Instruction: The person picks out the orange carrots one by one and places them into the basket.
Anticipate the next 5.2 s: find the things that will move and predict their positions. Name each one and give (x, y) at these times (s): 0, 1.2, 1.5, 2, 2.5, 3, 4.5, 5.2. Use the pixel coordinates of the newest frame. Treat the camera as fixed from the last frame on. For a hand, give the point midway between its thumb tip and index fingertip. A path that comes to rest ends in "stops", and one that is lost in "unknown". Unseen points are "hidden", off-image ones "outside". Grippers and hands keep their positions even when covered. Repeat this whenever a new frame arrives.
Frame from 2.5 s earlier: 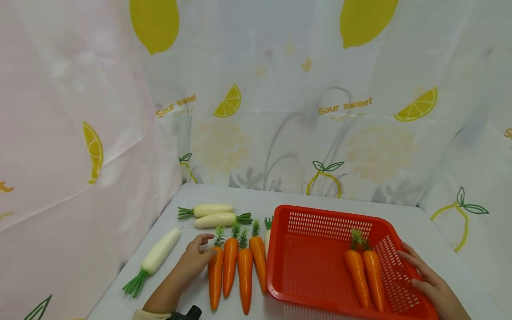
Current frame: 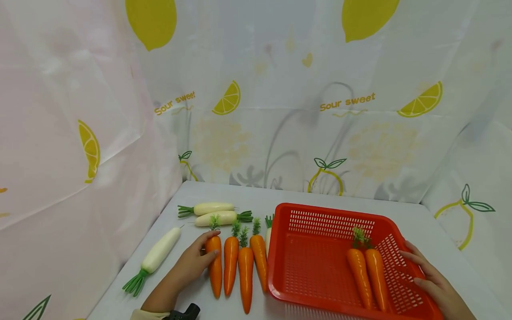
orange toy carrot: (214, 262) (213, 251) (218, 248) (232, 237) (242, 231) (260, 230) (301, 237) (325, 244)
left hand: (215, 242) (215, 231) (222, 227) (234, 220) (246, 215) (266, 214) (310, 227) (333, 235)

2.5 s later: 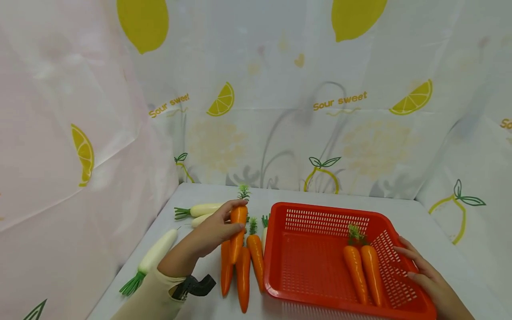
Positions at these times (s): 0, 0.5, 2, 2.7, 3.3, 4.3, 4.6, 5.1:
orange toy carrot: (238, 231) (256, 229) (296, 236) (321, 242) (333, 250) (342, 268) stops
left hand: (242, 215) (262, 213) (305, 226) (329, 233) (341, 241) (343, 256) stops

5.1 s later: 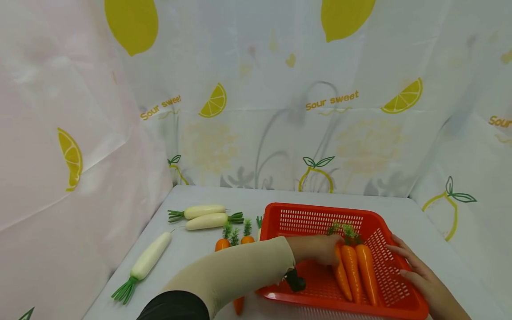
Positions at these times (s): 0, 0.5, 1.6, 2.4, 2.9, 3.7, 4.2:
left hand: (339, 254) (339, 252) (336, 223) (292, 206) (254, 213) (219, 232) (210, 237)

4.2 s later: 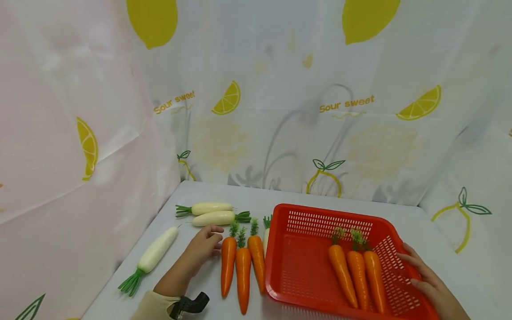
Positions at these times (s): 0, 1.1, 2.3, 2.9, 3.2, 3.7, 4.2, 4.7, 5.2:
orange toy carrot: (228, 262) (229, 262) (226, 258) (226, 254) (227, 254) (230, 251) (228, 247) (230, 244) (237, 238)
left hand: (218, 234) (229, 247) (228, 244) (227, 241) (227, 240) (227, 234) (225, 229) (226, 225) (232, 220)

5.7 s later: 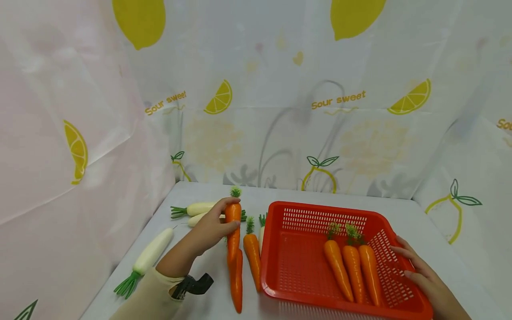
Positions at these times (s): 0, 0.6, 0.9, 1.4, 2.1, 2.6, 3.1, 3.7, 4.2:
orange toy carrot: (233, 229) (251, 226) (263, 229) (283, 233) (298, 243) (308, 243) (313, 245) (321, 253) (323, 257)
left hand: (236, 212) (256, 209) (269, 213) (291, 220) (304, 236) (314, 236) (319, 240) (326, 246) (328, 248)

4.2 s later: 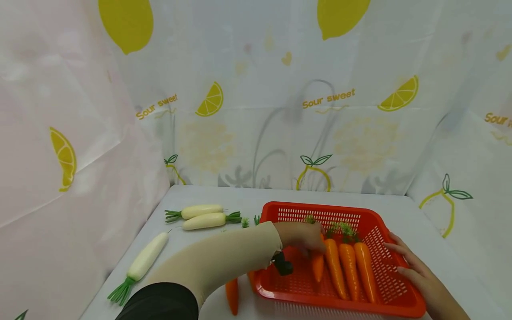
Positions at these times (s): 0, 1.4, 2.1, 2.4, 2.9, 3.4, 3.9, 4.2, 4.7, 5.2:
left hand: (323, 246) (322, 249) (317, 239) (310, 234) (304, 219) (278, 211) (259, 219) (247, 224) (231, 233) (227, 244)

